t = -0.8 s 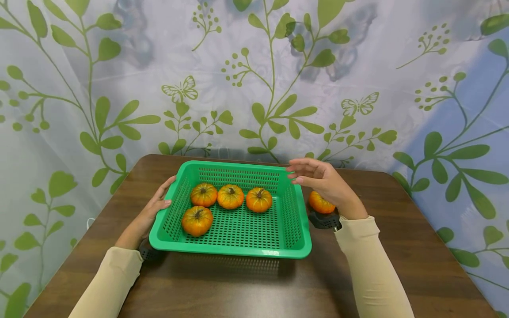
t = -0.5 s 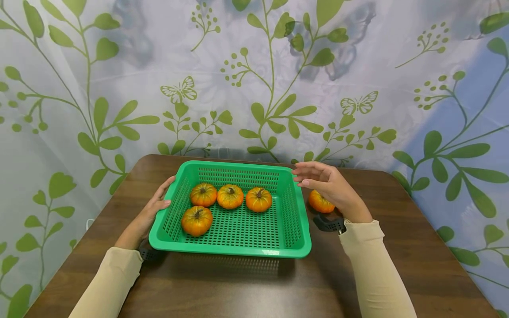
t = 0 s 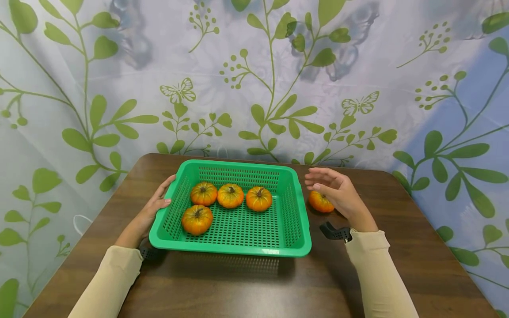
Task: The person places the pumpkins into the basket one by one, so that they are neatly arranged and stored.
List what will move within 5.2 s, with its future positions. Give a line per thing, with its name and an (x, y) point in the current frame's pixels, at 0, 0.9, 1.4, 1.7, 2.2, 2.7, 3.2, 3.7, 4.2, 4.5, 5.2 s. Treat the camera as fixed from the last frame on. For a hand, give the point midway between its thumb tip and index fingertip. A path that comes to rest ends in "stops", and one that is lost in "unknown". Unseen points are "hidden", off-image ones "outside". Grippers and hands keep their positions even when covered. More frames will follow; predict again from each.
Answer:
small orange pumpkin: (349, 203) (349, 203) (349, 203) (349, 203) (349, 203) (349, 203) (349, 203) (351, 202) (352, 198) (353, 193) (349, 184)
right hand: (315, 180) (350, 178) (362, 182) (368, 186) (364, 196) (360, 200) (357, 203) (360, 202) (363, 198) (364, 193) (358, 184)

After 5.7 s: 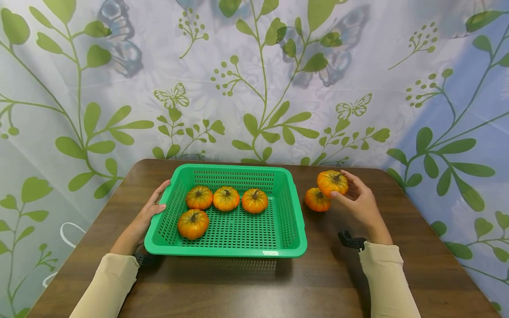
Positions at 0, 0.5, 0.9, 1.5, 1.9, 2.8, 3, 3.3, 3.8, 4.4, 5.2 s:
small orange pumpkin: (332, 184) (320, 185) (312, 188) (302, 191) (292, 196) (274, 198) (268, 198) (257, 200) (243, 211) (229, 229) (223, 237)
left hand: (171, 192) (171, 192) (171, 193) (171, 192) (171, 193) (171, 192) (171, 188) (171, 188) (170, 193) (155, 197) (155, 202)
right hand: (342, 182) (328, 183) (321, 186) (310, 190) (299, 194) (281, 195) (271, 193) (260, 195) (246, 208) (221, 228) (216, 237)

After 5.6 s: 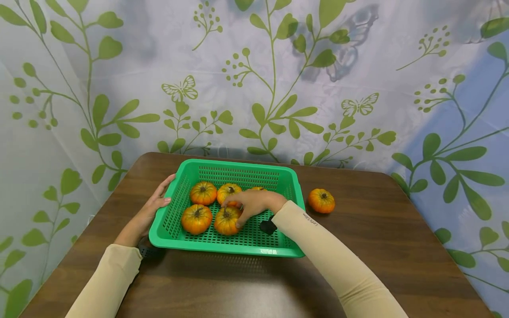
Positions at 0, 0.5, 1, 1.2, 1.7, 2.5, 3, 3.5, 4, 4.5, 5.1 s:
small orange pumpkin: (228, 221) (225, 217) (226, 207) stops
left hand: (177, 186) (176, 181) (178, 166) (179, 159) (179, 159) (183, 168) stops
right hand: (231, 217) (228, 212) (228, 192) (228, 182) (232, 168) (261, 155) (281, 155) (295, 156) (310, 158) (321, 162) (328, 169)

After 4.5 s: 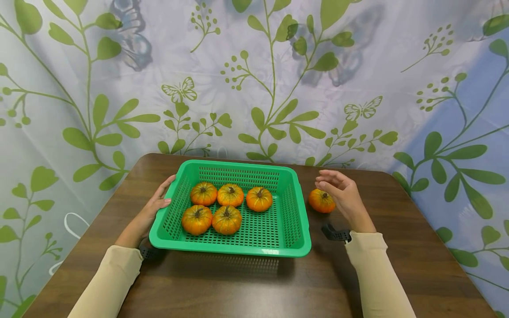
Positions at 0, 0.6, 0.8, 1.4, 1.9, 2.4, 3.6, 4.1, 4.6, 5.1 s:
small orange pumpkin: (322, 201) (322, 201) (322, 201) (322, 201) (322, 201) (322, 200) (322, 201) (322, 201) (323, 194) (322, 189)
right hand: (325, 178) (333, 183) (333, 187) (332, 193) (331, 197) (331, 197) (331, 199) (331, 199) (332, 192) (332, 187)

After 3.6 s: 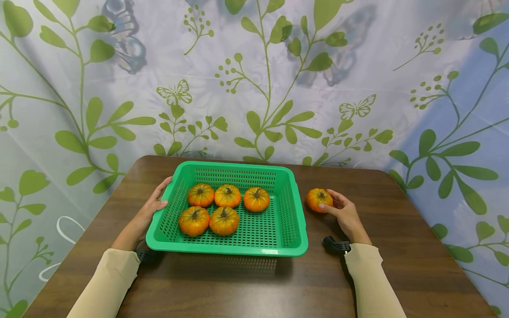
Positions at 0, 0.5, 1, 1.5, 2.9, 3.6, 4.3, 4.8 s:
small orange pumpkin: (319, 201) (319, 200) (320, 193) (319, 188) (301, 189) (285, 198) (276, 207) (270, 215)
right hand: (328, 198) (328, 198) (329, 191) (328, 186) (310, 188) (293, 198) (282, 208) (275, 215)

